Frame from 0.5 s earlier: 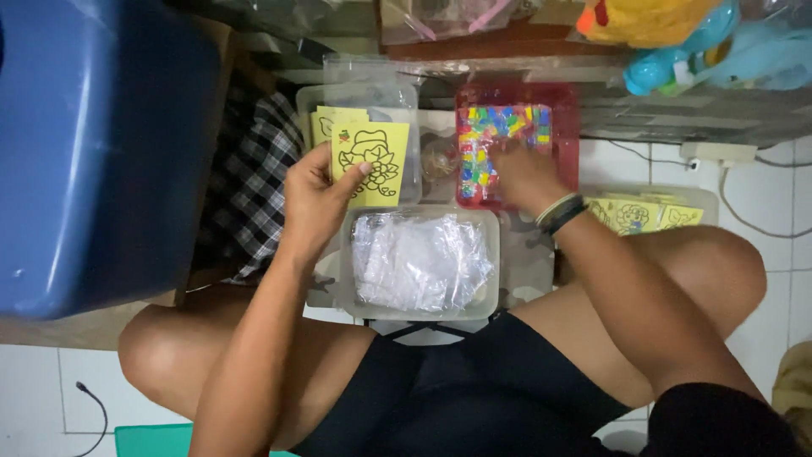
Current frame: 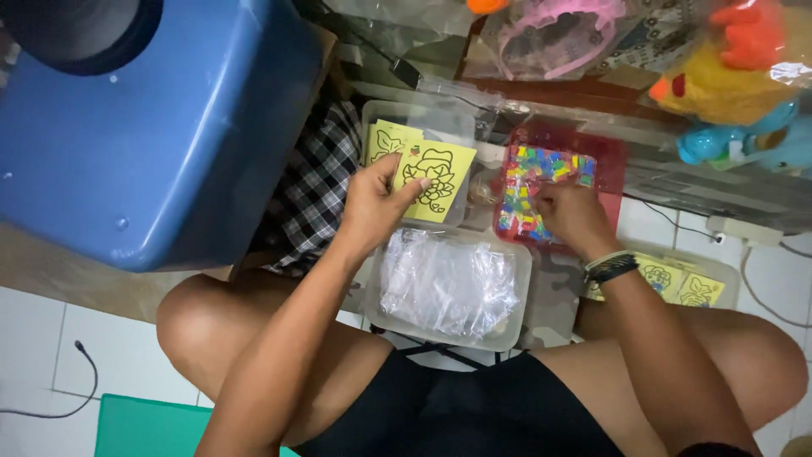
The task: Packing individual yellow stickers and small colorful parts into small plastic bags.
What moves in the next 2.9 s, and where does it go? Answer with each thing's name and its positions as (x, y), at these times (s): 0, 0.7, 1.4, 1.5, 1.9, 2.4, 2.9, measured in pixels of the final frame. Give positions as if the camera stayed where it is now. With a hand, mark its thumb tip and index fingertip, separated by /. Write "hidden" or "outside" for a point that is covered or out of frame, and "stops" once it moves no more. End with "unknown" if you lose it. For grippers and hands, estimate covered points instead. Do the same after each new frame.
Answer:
yellow line-drawing sticker card with clear bag: (431, 180) (460, 204) (471, 207) (470, 206) (466, 200) (445, 232) (444, 227)
small strip of colorful parts: hidden (547, 156) (487, 196) (484, 194) (477, 197) (461, 231) (460, 228)
left hand: (431, 187)/(421, 181) (448, 207)/(441, 203) (465, 216)/(465, 203) (465, 214)/(465, 201) (462, 207)/(457, 193) (431, 236)/(433, 227) (426, 239)/(425, 227)
right hand: (541, 208)/(538, 206) (570, 153)/(580, 144) (504, 182)/(501, 176) (505, 170)/(498, 167) (497, 184)/(511, 150) (477, 220)/(479, 225) (472, 221)/(476, 224)

